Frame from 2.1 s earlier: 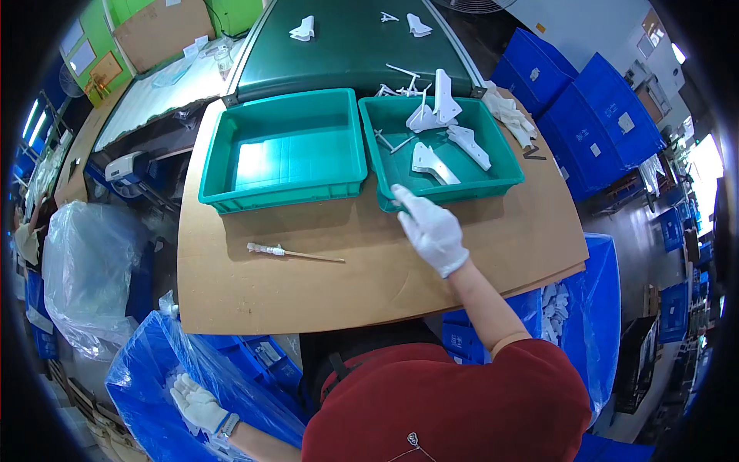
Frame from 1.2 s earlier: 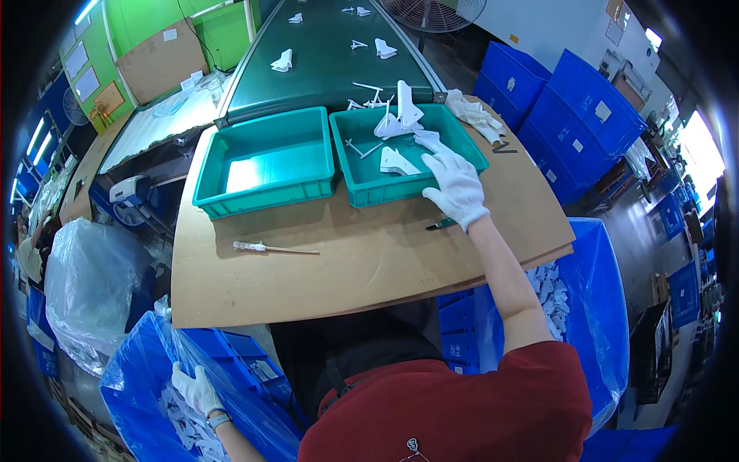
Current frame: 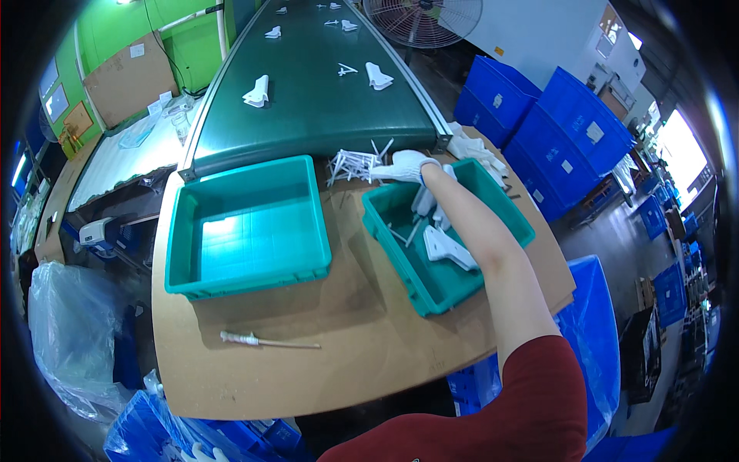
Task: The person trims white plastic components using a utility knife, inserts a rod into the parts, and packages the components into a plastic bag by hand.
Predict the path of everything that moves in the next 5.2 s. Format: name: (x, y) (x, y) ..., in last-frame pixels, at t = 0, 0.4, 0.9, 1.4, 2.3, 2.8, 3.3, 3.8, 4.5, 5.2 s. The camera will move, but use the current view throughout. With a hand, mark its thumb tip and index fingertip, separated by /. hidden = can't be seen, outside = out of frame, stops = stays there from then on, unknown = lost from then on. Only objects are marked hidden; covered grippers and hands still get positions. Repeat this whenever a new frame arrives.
large bunch of white plastic sprues: (356, 165) (353, 178) (338, 180) (336, 182) (340, 186) (348, 167) (430, 120) (566, 162) hidden hidden
left hand: (215, 450)/(196, 446) (213, 453)/(194, 449) (213, 457)/(198, 451) (214, 455)/(197, 449) (213, 450)/(195, 447) (211, 449)/(197, 450) (196, 417)/(181, 416) (196, 368)/(183, 368) (204, 438)/(195, 445) (219, 459)/(200, 459)
right hand: (374, 177)/(390, 172) (366, 190)/(367, 163) (349, 199)/(359, 167) (345, 196)/(343, 169) (356, 204)/(350, 185) (347, 178)/(352, 160) (421, 128)/(434, 118) (557, 162)/(565, 161) (536, 150)/(536, 140) (394, 194)/(362, 173)

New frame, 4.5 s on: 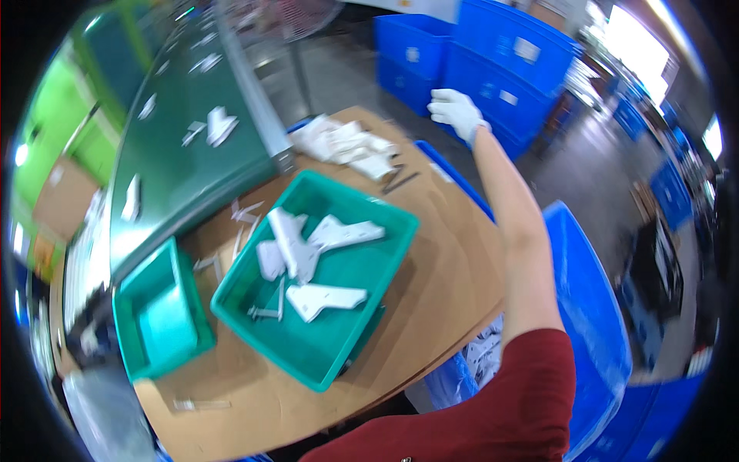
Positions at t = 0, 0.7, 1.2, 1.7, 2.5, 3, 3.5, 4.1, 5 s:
green utility knife: hidden hidden hidden hidden hidden hidden (360, 356) (360, 356) (367, 332)
green plastic tray: (316, 277) (316, 277) (316, 277) (316, 277) (316, 277) (316, 277) (291, 253) (279, 238) (279, 238)
small bunch of white plastic sprues: (237, 229) (237, 229) (228, 252) (213, 266) (364, 86) hidden hidden hidden hidden
white plastic bracket: (322, 299) (322, 299) (322, 299) (322, 299) (322, 299) (322, 299) (322, 299) (322, 299) (244, 237)
left hand: outside outside outside outside outside outside outside (208, 403)/(201, 390) (261, 255)/(238, 226)
right hand: (450, 107)/(450, 94) (281, 226)/(251, 213) (268, 227)/(252, 218) (254, 258)/(227, 255) (386, 103)/(383, 90) (402, 244)/(379, 208) (317, 299)/(313, 287) (256, 416)/(236, 398) (383, 338)/(380, 329)

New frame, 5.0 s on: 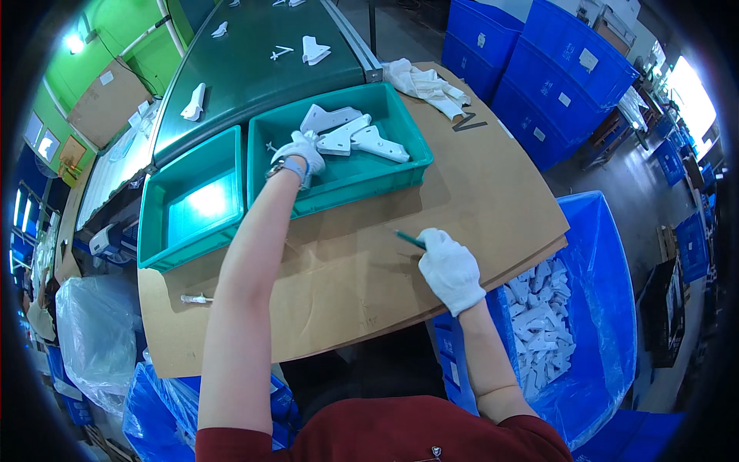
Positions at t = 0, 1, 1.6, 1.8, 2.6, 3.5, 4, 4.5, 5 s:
green utility knife: (416, 241) (270, 332) (276, 330) (286, 329) (503, 341) (437, 277) (328, 318) (319, 336) (333, 305)
white plastic bracket: (303, 143) (268, 302) (267, 305) (265, 314) (526, 280) hidden hidden hidden hidden
white plastic bracket: (379, 144) (379, 144) (379, 144) (379, 144) (379, 144) (376, 236) (296, 315) (295, 309) (280, 286)
left hand: (313, 165)/(294, 138) (284, 337)/(240, 281) (284, 329)/(239, 282) (264, 337)/(247, 285) (371, 195)/(367, 173) (322, 268)/(312, 245) (319, 339)/(269, 278) (334, 334)/(284, 279) (306, 305)/(268, 260)
right hand: (427, 256)/(426, 245) (305, 334)/(274, 314) (306, 337)/(280, 317) (314, 333)/(290, 314) (515, 312)/(512, 310) (428, 276)/(416, 252) (324, 338)/(329, 287) (339, 340)/(320, 316) (347, 310)/(336, 284)

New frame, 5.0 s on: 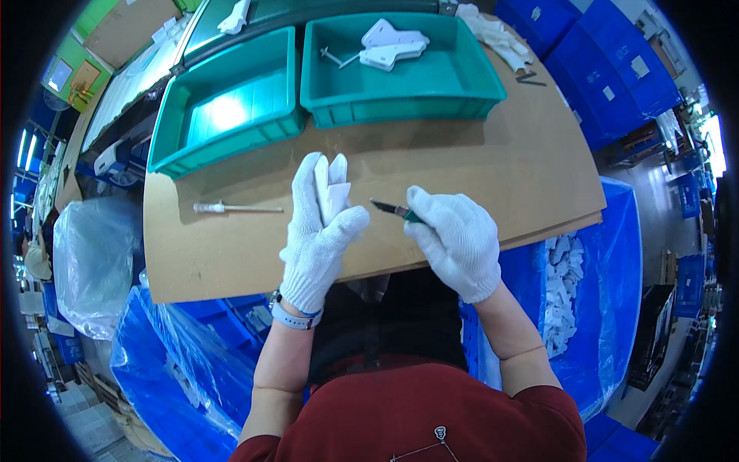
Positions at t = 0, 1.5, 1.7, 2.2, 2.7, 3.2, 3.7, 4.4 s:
green utility knife: (409, 215) (416, 171) (383, 220) (370, 211) (412, 182) (399, 97) (391, 58) (419, 159)
white plastic bracket: (330, 191) (354, 194) stops
white plastic bracket: (389, 36) (350, 194) (344, 197) (327, 197) (326, 203) (352, 160) (338, 165) (350, 156)
white plastic bracket: (389, 54) (389, 54) (389, 54) (389, 54) (389, 54) (390, 59) (375, 95) (340, 187)
left hand: (362, 215)/(317, 161) (380, 241)/(330, 150) (383, 243)/(322, 155) (374, 221)/(305, 161) (265, 181)/(329, 165) (340, 187)/(334, 149) (323, 204)/(317, 168) (383, 228)/(328, 146)
right hand: (409, 228)/(409, 193) (401, 200)/(406, 140) (398, 233)/(378, 201) (383, 229)/(360, 194) (396, 202)/(397, 159) (399, 71)/(402, 56) (395, 56)/(400, 54) (403, 201)/(407, 129)

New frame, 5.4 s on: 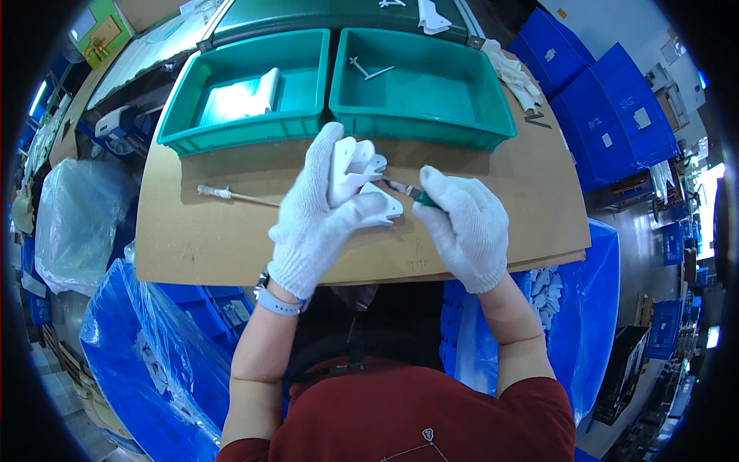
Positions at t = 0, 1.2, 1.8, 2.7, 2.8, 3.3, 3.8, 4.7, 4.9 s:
green utility knife: (420, 196) (400, 37) (394, 220) (391, 207) (389, 207) (439, 197) (454, 216) stops
white plastic bracket: (382, 209) (382, 209) (382, 209) (382, 209) (382, 209) (382, 209) (381, 209) (404, 202) (413, 197)
white plastic bracket: (372, 167) (372, 167) (372, 167) (372, 167) (372, 167) (372, 167) (376, 173) (384, 204) (398, 205)
white plastic bracket: (350, 171) (295, 165) (295, 165) (295, 165) (295, 165) (295, 165) (379, 159) (368, 192) (385, 196)
white plastic bracket: (432, 17) (349, 36) (339, 192) (341, 185) (338, 185) (325, 154) (350, 153) (335, 196) (364, 202)
left hand: (379, 202)/(331, 134) (303, 203)/(286, 156) (380, 239)/(333, 143) (381, 217)/(326, 138) (384, 216)/(323, 137) (310, 174)/(306, 125) (350, 194)/(349, 141) (351, 222)/(351, 148) (384, 228)/(366, 154)
right hand: (414, 211)/(422, 175) (381, 46)/(386, 43) (398, 238)/(392, 197) (395, 227)/(393, 189) (392, 226)/(391, 189) (437, 207)/(443, 180) (379, 250)/(384, 231) (389, 226)/(400, 191) (407, 205)/(431, 173)

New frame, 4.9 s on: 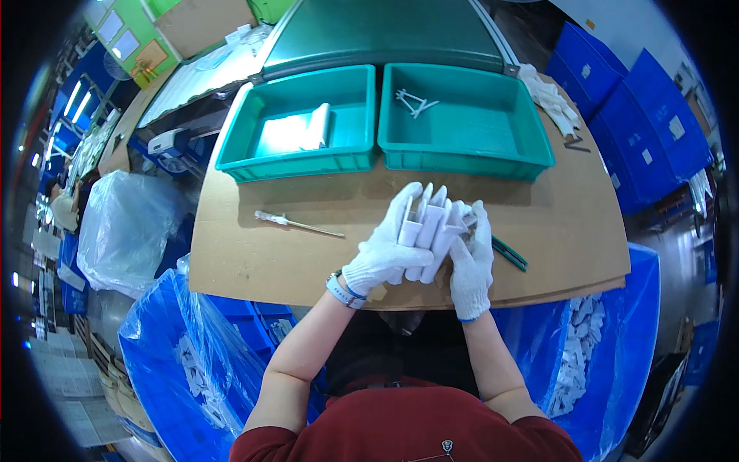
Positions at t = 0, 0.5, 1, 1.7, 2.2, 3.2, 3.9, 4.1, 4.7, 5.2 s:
white plastic bracket: (454, 229) (452, 255) (584, 386) hidden hidden hidden hidden hidden hidden hidden
white plastic bracket: (440, 237) (439, 263) (576, 377) hidden hidden hidden hidden hidden hidden hidden
white plastic bracket: (427, 229) (426, 244) (581, 367) hidden hidden hidden hidden hidden hidden hidden
white plastic bracket: (410, 233) (411, 243) (563, 349) hidden hidden hidden hidden hidden hidden hidden
white part in clear plastic bag: hidden hidden hidden (253, 39) (253, 39) (253, 39) (253, 39) (253, 39) (248, 41) (236, 71)
left hand: (428, 258)/(412, 187) (434, 268)/(409, 205) (568, 361)/(567, 324) (519, 306)/(531, 277) (166, 218)/(160, 208) (165, 316)/(160, 316) (207, 110)/(211, 89) stops
right hand: (450, 235)/(473, 204) (460, 253)/(459, 211) (584, 378)/(583, 349) (603, 304)/(587, 284) (290, 108)/(277, 98) (237, 113)/(237, 103) (203, 80)/(207, 67) (224, 68)/(230, 61) (259, 47)/(265, 47) (246, 71)/(257, 60)

